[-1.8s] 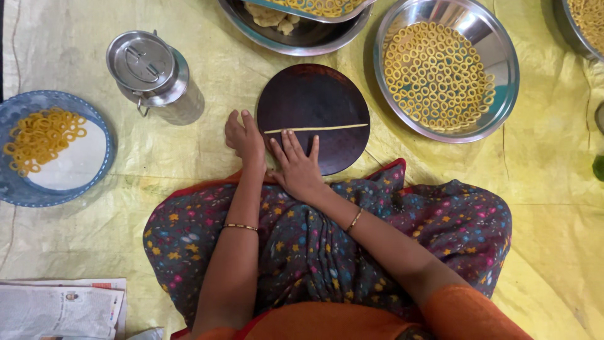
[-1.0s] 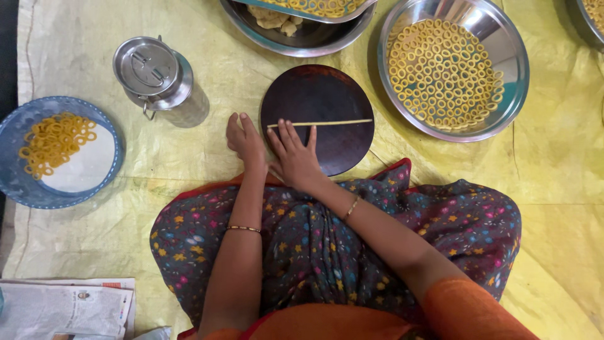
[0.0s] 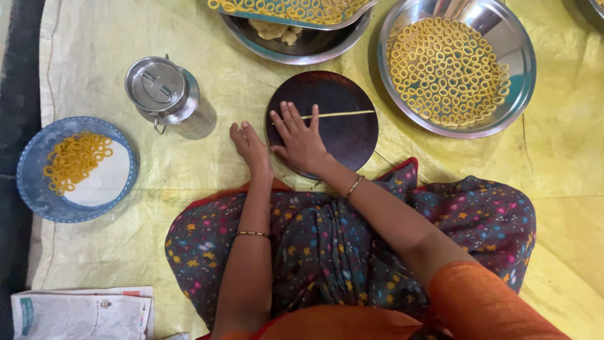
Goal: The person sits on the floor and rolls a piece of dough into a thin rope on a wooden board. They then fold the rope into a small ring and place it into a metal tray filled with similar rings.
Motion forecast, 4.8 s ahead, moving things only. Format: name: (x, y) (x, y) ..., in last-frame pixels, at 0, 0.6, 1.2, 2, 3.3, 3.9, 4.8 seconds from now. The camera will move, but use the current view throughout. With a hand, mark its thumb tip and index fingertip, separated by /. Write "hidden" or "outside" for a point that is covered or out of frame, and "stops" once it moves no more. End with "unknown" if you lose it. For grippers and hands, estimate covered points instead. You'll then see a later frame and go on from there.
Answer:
thin yellow dough rope: (325, 115) (327, 132) (325, 128) (323, 133) (322, 130) (323, 125) (322, 138)
left hand: (242, 124)/(234, 123) (229, 128)/(224, 124) stops
right hand: (272, 148)/(275, 112) (272, 170)/(270, 138) (270, 181)/(271, 147) (278, 188)/(281, 151) (299, 177)/(303, 141) (292, 158)/(297, 124) (283, 185)/(284, 150)

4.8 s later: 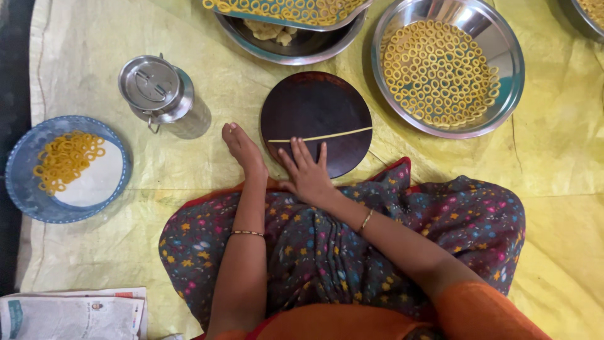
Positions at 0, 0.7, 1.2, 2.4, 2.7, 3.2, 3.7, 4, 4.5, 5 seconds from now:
thin yellow dough rope: (320, 138) (321, 136) (322, 129) (319, 140) (318, 126) (318, 135) (317, 127) (316, 130) (317, 126) (318, 116)
left hand: (231, 124)/(226, 124) (233, 125)/(227, 124) (233, 124)/(226, 124) (237, 124)/(232, 123) (236, 123)/(230, 122) (239, 123)/(234, 122) stops
right hand: (280, 185)/(282, 149) (280, 185)/(283, 148) (290, 155)/(300, 122) (307, 184)/(313, 150) (304, 152)/(315, 118) (313, 171)/(322, 137) (321, 157)/(332, 124) (322, 160)/(334, 128) (331, 158)/(342, 126) (341, 129)/(354, 100)

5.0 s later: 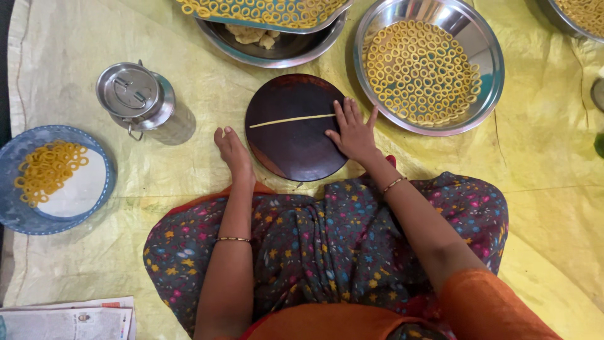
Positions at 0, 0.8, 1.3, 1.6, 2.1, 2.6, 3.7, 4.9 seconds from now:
thin yellow dough rope: (302, 118) (305, 134) (303, 134) (306, 128) (314, 135) (314, 135) (312, 125) (307, 118)
left hand: (227, 128)/(218, 129) (226, 129)/(221, 129) (232, 133)/(218, 130) (245, 139)/(253, 141) (337, 207)/(323, 209) (330, 212)/(326, 210) (360, 123)/(348, 96) (362, 92)/(348, 66)
right hand: (326, 131)/(337, 101) (343, 145)/(357, 119) (345, 185)/(351, 165) (347, 192)/(350, 187) (355, 204)/(356, 199) (347, 212)/(345, 207) (394, 103)/(402, 96) (391, 101)/(398, 96)

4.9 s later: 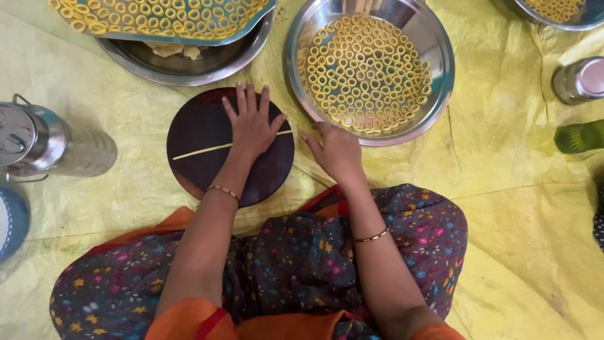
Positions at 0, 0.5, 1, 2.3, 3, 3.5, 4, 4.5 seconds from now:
thin yellow dough rope: (232, 144) (236, 160) (231, 146) (241, 159) (239, 165) (235, 135) (237, 166) (238, 160)
left hand: (284, 116)/(264, 87) (310, 156)/(301, 119) (285, 116)/(268, 88) (270, 165)/(255, 130) (264, 184)/(252, 144) (241, 120)/(219, 87) (235, 169)/(225, 131) (232, 163)/(219, 126)
right hand: (303, 136)/(315, 126) (304, 138)/(313, 127) (301, 139)/(313, 128) (288, 152)/(299, 142) (285, 158)/(295, 146) (283, 165)/(290, 150) (281, 169)/(287, 152) (280, 172)/(287, 156)

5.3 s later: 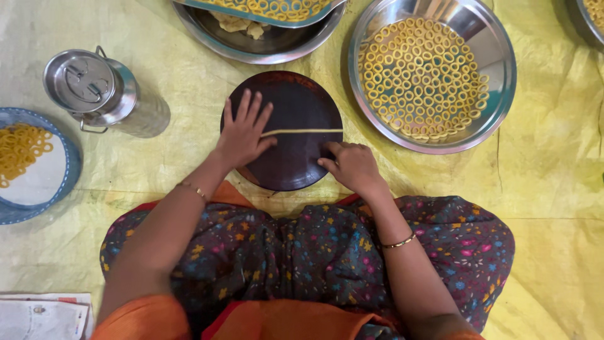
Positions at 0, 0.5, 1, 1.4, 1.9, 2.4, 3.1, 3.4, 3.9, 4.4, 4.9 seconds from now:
left hand: (277, 141)/(270, 103) (268, 110)/(251, 77) (228, 120)/(220, 104) (240, 135)/(239, 131) (229, 132)/(222, 125) (342, 122)/(336, 84) (357, 150)/(354, 113) (353, 93)/(338, 59) (355, 149)/(352, 113) (341, 104)/(333, 70) (342, 139)/(337, 104)
right hand: (319, 161)/(327, 149) (318, 160)/(325, 150) (317, 160)/(324, 151) (318, 164)/(326, 154) (324, 161)/(330, 149) (385, 104)/(387, 98) (370, 102)/(373, 98) (374, 101)/(376, 99) (370, 104)/(371, 102) (370, 104)/(374, 102) (361, 111)/(366, 106)

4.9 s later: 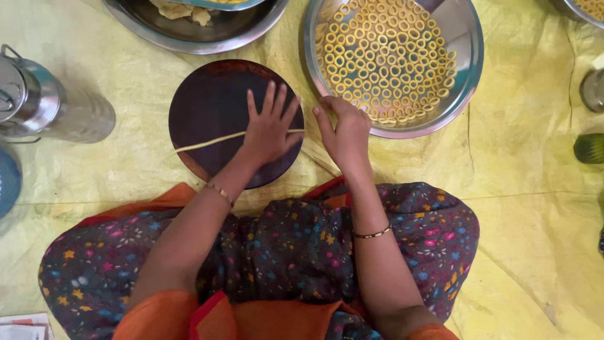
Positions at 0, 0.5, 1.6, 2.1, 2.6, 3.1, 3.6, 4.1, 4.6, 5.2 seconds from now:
thin yellow dough rope: (238, 134) (236, 129) (232, 137) (242, 139) (236, 136) (232, 136) (234, 138) (229, 141) (225, 151) (221, 156)
left hand: (304, 135)/(296, 97) (291, 116)/(278, 79) (290, 142)/(280, 111) (319, 205)/(310, 188) (289, 186)/(284, 179) (245, 146)/(242, 142) (248, 143)/(245, 132) (265, 140)/(270, 130) (264, 138)/(263, 138) (265, 143)/(268, 141)
right hand: (317, 109)/(323, 102) (314, 111)/(319, 103) (308, 125)/(314, 114) (269, 173)/(268, 153) (291, 143)/(298, 123) (299, 133)/(301, 129) (299, 131)/(298, 125) (288, 136)/(286, 128) (281, 140)/(283, 132) (269, 141)/(273, 129)

